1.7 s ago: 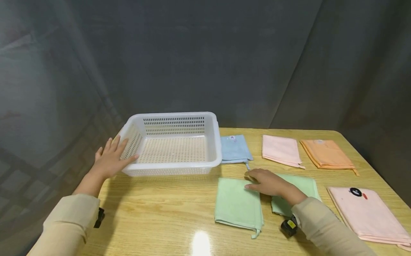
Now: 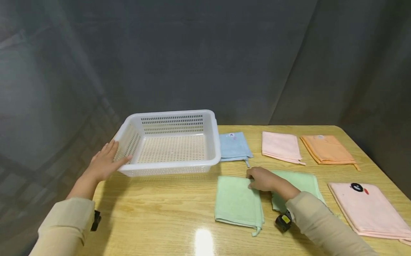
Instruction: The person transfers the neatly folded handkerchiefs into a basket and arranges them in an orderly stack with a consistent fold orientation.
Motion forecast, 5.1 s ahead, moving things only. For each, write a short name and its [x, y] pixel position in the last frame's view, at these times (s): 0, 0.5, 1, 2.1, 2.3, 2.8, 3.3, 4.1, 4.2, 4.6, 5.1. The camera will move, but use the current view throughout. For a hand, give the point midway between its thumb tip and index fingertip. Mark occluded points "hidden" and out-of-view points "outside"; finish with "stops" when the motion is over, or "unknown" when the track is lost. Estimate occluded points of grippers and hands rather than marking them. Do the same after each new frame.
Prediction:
plain light green folded handkerchief: [239, 201] [239, 200] [239, 200] [240, 195] [239, 194] [239, 191] [236, 189] [230, 183] [230, 183] [228, 181] [222, 174]
right hand: [250, 186] [253, 185] [253, 185] [254, 177] [254, 176] [254, 173] [253, 171] [249, 167] [249, 166] [248, 163] [242, 156]

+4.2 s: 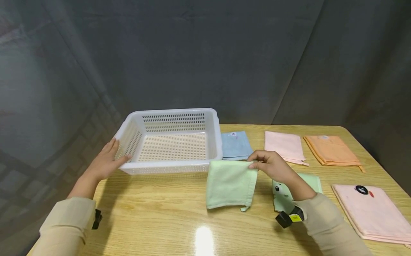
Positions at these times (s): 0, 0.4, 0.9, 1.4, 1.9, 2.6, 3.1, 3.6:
plain light green folded handkerchief: [231, 183] [229, 181] [223, 174] [223, 169] [222, 164] [216, 155] [214, 150] [211, 144]
right hand: [251, 167] [250, 164] [245, 156] [244, 151] [243, 145] [238, 136] [236, 130] [234, 124]

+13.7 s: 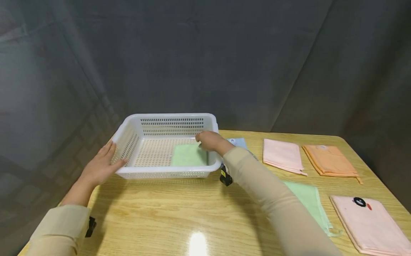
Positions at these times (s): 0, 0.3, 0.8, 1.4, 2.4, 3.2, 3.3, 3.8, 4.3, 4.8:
right hand: [200, 145] [197, 145] [200, 144] [209, 140] [230, 142] [242, 147] [243, 147] [247, 151] [250, 155] [250, 156]

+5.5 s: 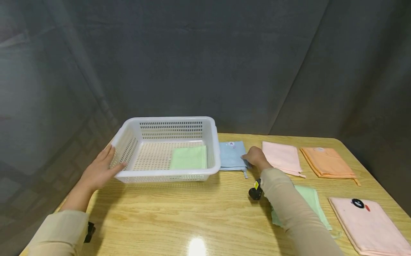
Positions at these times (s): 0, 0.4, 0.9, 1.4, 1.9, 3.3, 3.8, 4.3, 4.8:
light blue folded handkerchief: [232, 155] [232, 155] [232, 156] [232, 155] [234, 152] [240, 147] [242, 143] [241, 139] [244, 134]
right hand: [249, 159] [248, 160] [248, 160] [248, 157] [250, 152] [260, 148] [262, 145] [262, 141] [266, 137]

